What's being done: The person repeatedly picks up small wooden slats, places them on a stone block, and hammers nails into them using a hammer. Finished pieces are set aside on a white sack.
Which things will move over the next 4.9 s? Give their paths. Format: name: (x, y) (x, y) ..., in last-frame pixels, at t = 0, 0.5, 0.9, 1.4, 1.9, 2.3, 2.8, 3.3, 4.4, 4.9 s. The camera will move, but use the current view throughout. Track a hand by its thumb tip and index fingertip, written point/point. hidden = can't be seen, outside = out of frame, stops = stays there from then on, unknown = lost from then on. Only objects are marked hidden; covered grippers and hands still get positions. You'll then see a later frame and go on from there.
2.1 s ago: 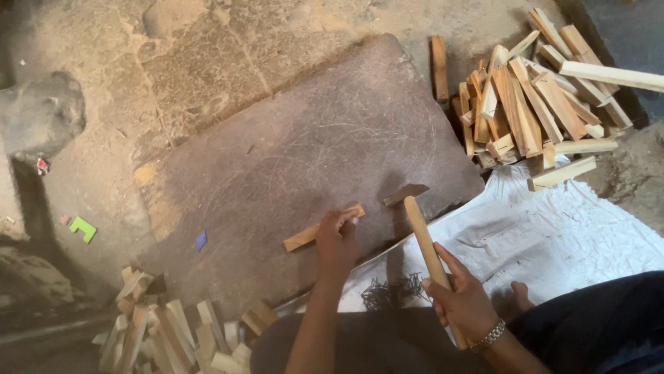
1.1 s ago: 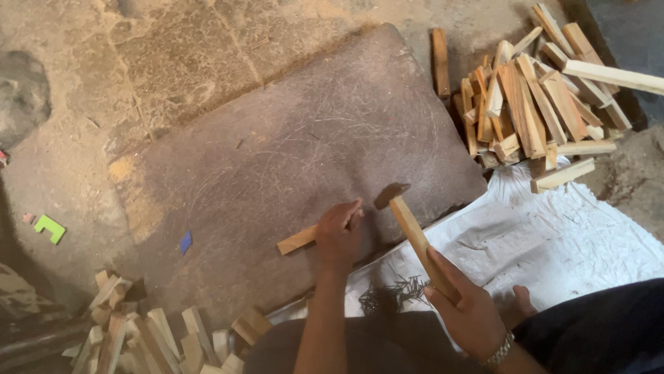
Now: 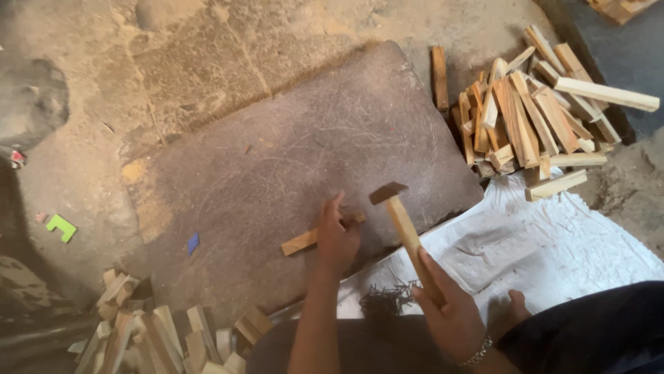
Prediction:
wooden-handled hammer: (413, 249) (437, 271) (424, 254) (419, 255) (421, 265) (423, 273) (415, 283) (406, 268) (397, 265) (404, 265)
orange-brown wooden slat: (321, 235) (361, 242) (319, 244) (319, 244) (319, 244) (319, 244) (314, 249) (309, 248) stops
left hand: (351, 225)/(341, 197) (339, 234)/(325, 229) (385, 287)/(385, 284) (411, 300)/(408, 298) (386, 247)/(388, 241) (348, 242)/(349, 234) (345, 228)/(348, 221) (348, 227)/(347, 215) (343, 228)/(317, 198) (343, 230)/(316, 200)
right hand: (415, 292)/(426, 252) (431, 305)/(441, 270) (423, 294)/(434, 256) (416, 296)/(417, 255) unknown

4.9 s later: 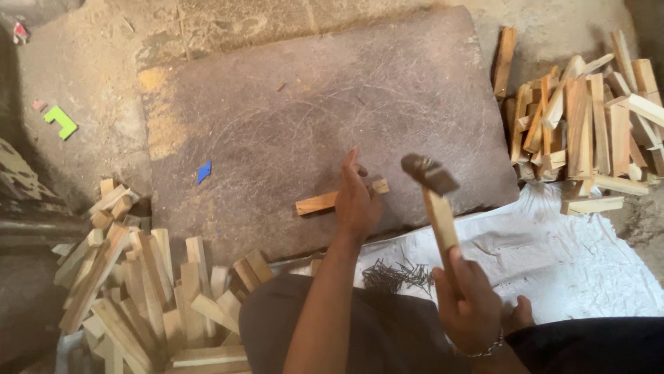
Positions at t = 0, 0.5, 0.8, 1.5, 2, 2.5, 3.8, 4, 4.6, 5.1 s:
wooden-handled hammer: (444, 234) (432, 260) (432, 228) (478, 252) (446, 249) (465, 235) (449, 267) (440, 267) (442, 262) (428, 248)
orange-brown wooden slat: (340, 197) (336, 210) (365, 159) hidden hidden hidden (579, 103) stops
pale wooden slat: hidden hidden hidden hidden hidden hidden (340, 264) (339, 232) (340, 196) (340, 196)
left hand: (372, 188)/(352, 149) (390, 179)/(369, 143) (406, 158)/(390, 145) (333, 213)/(330, 210) (278, 300)/(272, 283) (313, 276)/(308, 266) (318, 222)/(344, 221) (345, 199)/(339, 201) (386, 223)/(381, 210) (404, 277)/(405, 277)
right hand: (430, 270)/(443, 240) (424, 279)/(440, 247) (453, 250)/(466, 225) (478, 268)/(486, 239) (450, 265)/(443, 246) (480, 263)/(474, 237) (457, 290)/(446, 280) (446, 285)/(433, 281) (430, 287)/(439, 263) (416, 274)/(432, 246)

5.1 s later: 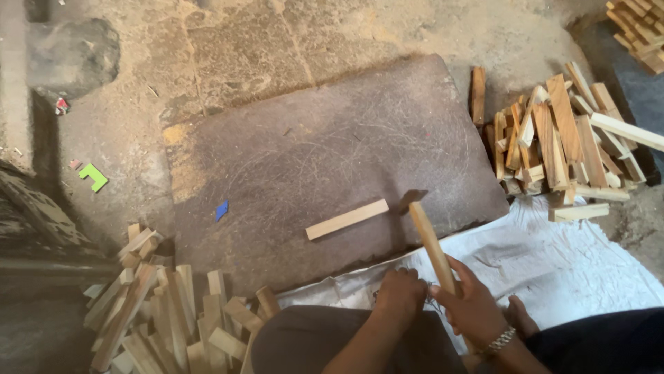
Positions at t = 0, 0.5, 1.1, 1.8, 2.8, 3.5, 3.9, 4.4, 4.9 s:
wooden-handled hammer: (438, 262) (456, 278) (456, 273) (455, 280) (445, 276) (419, 233) (420, 237) (417, 245) (445, 275)
pale wooden slat: (347, 219) (347, 219) (347, 219) (348, 222) (341, 216) (340, 215) (341, 218) (341, 221) (342, 236)
left hand: (419, 295)/(420, 296) (418, 282)/(418, 281) (409, 274)/(405, 268) (376, 201)/(376, 198) (373, 202)/(374, 197) (376, 204)/(352, 169) (377, 206)/(349, 172) (369, 207)/(346, 174) (373, 234)/(367, 212)
right hand: (429, 288)/(441, 260) (453, 297)/(452, 277) (450, 293)/(445, 273) (446, 294)/(443, 279) (434, 292)/(440, 275) (424, 271)/(426, 233) (425, 270)/(425, 234) (422, 279)/(426, 243) (445, 286)/(455, 256)

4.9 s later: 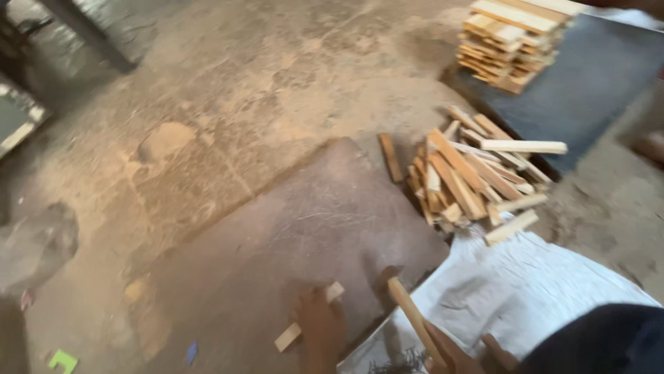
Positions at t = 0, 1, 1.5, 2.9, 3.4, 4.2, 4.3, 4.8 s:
wooden-handled hammer: (417, 324) (414, 316) (411, 320) (426, 327) (423, 327) (383, 299) (372, 292) (385, 299)
pale wooden slat: (309, 317) (315, 290) (310, 290) (305, 300) (301, 298) (296, 298) (296, 297) (301, 296)
left hand: (340, 304)/(329, 283) (330, 295)/(315, 284) (387, 347)/(386, 342) (326, 279)/(326, 275) (326, 271)/(325, 268) (328, 273)/(305, 254) (328, 272)/(300, 252) (322, 278)/(294, 253)
right hand: (419, 336)/(422, 300) (416, 346)/(419, 306) (409, 345)/(416, 303) (429, 333)/(421, 314) (426, 337)/(421, 316) (401, 348)/(399, 307) (387, 335)/(384, 294) (390, 332)/(390, 303)

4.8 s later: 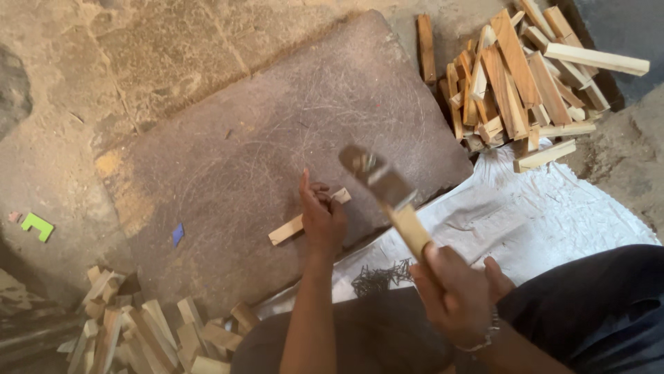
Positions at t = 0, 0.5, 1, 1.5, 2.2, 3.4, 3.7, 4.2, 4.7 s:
wooden-handled hammer: (413, 234) (418, 254) (411, 249) (424, 255) (425, 244) (422, 262) (405, 231) (409, 242) (419, 255)
pale wooden slat: (309, 216) (304, 227) (399, 154) hidden hidden (547, 66) stops
tan wooden slat with dark marks: hidden hidden hidden hidden (184, 360) (313, 219) (297, 220) stops
left hand: (333, 199)/(304, 169) (330, 206)/(317, 181) (414, 152)/(408, 150) (347, 232)/(334, 219) (227, 330)/(222, 350) (333, 215)/(323, 196) (379, 257)/(373, 253) (393, 278)/(392, 269) (388, 271)/(389, 268)
right hand: (412, 267)/(420, 239) (419, 284)/(428, 248) (414, 282)/(417, 249) (461, 271)/(432, 247) (425, 265)/(423, 231) (417, 285)/(424, 250) (410, 274)/(417, 233) (414, 280)/(420, 243) (418, 283)/(422, 245)

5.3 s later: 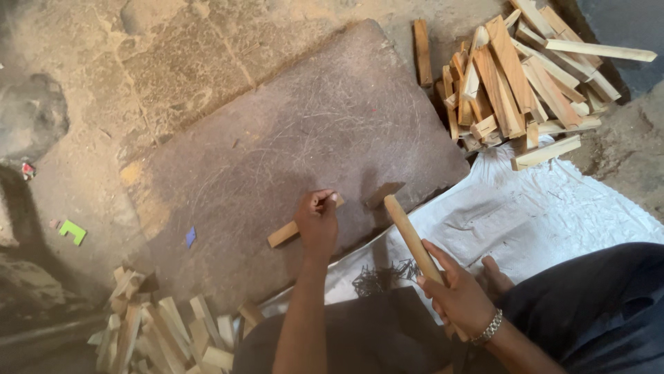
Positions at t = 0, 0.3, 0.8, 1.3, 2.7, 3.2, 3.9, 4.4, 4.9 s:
wooden-handled hammer: (420, 255) (418, 251) (417, 255) (385, 220) (420, 241) (417, 244) (394, 235) (426, 251) (422, 253)
tan wooden slat with dark marks: (304, 221) (302, 218) (296, 217) (294, 221) (314, 216) (323, 213) (307, 222) stops
left hand: (332, 195)/(330, 193) (331, 196)/(332, 193) (331, 197)/(331, 191) (336, 201)/(309, 176) (336, 193)/(327, 186) (324, 236)/(312, 231) (400, 270)/(400, 267) (339, 215)/(339, 212) (331, 195)/(332, 192)
right hand: (416, 280)/(424, 244) (415, 278)/(423, 245) (414, 282)/(422, 248) (396, 270)/(401, 230) (426, 278)/(432, 243) (420, 282)/(426, 245) (402, 269)/(406, 228) (421, 271)/(428, 240) (417, 271)/(422, 242)

